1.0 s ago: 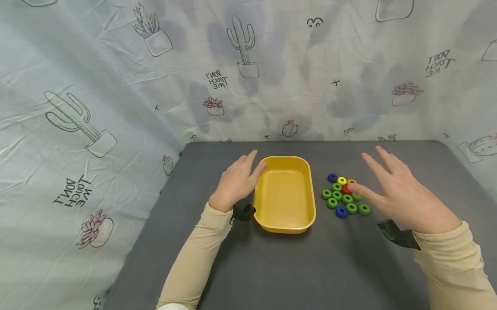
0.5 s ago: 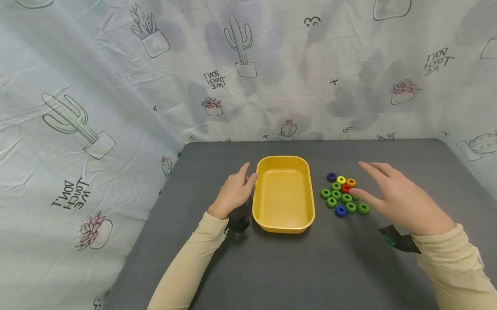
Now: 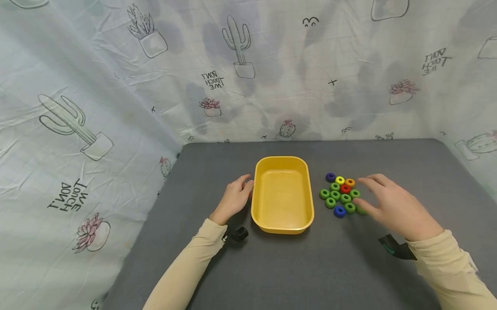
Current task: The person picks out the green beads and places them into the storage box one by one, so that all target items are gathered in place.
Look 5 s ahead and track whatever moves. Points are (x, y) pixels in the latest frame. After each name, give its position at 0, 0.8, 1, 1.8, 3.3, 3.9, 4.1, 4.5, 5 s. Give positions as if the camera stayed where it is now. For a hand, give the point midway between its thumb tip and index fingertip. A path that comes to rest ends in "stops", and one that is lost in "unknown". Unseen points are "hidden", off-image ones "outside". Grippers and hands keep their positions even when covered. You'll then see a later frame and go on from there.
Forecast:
green ring bead: (362, 210) (362, 210) (362, 210) (362, 206) (356, 199) (327, 175) (318, 172) (297, 169) (279, 169)
right hand: (355, 193) (358, 204) (358, 205) (358, 209) (354, 201) (324, 179) (314, 174) (294, 172) (275, 171)

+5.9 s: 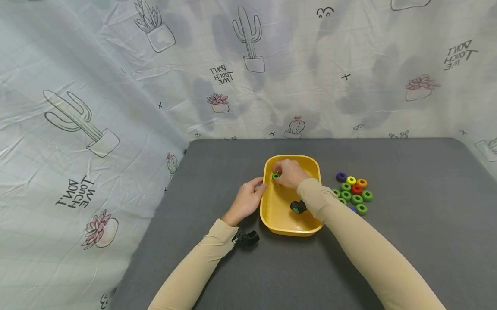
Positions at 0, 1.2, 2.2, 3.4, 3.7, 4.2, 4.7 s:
right hand: (272, 177) (275, 172) (290, 172) (345, 187) (356, 192) (366, 192) (365, 194)

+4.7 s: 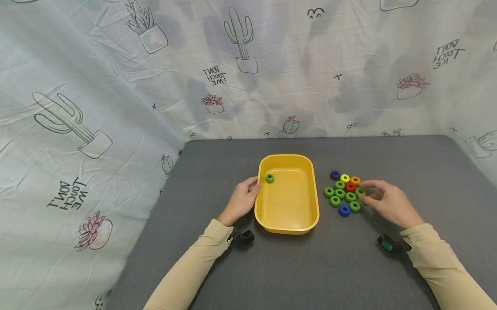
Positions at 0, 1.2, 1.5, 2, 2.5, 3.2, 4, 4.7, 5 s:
green ring bead: (360, 193) (360, 195) (361, 195) (364, 193) (360, 189) (341, 179) (313, 168) (290, 166) (283, 166)
right hand: (358, 192) (358, 196) (359, 195) (362, 193) (358, 190) (338, 180) (310, 169) (287, 168) (280, 168)

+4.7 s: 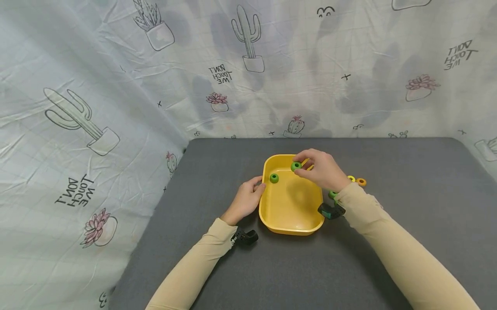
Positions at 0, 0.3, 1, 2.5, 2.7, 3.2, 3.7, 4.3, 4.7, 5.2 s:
green ring bead: (297, 166) (288, 166) (284, 173) (282, 177) stops
right hand: (293, 168) (285, 168) (280, 173) (281, 177) (282, 175) (282, 172) (287, 168) (295, 171) (304, 174) (318, 178)

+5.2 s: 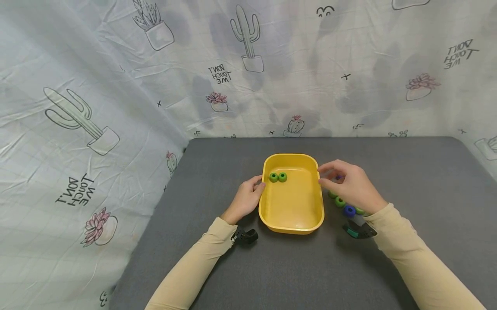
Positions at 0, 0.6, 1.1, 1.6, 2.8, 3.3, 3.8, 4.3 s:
right hand: (317, 178) (336, 189) (349, 197) (356, 203) (357, 211) (358, 210) (359, 208) (356, 206)

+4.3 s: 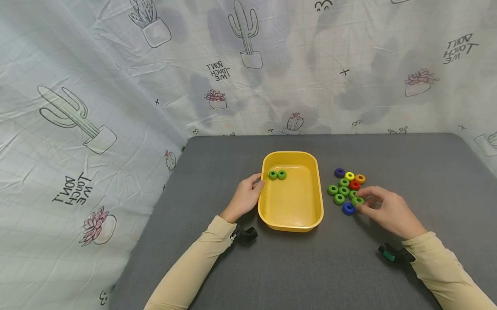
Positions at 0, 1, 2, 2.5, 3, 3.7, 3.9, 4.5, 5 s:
green ring bead: (358, 201) (339, 188) (303, 170) (287, 166) (277, 170) (272, 179) stops
right hand: (356, 203) (337, 191) (301, 173) (284, 167) (273, 172) (269, 182) (269, 183) (268, 183) (273, 176)

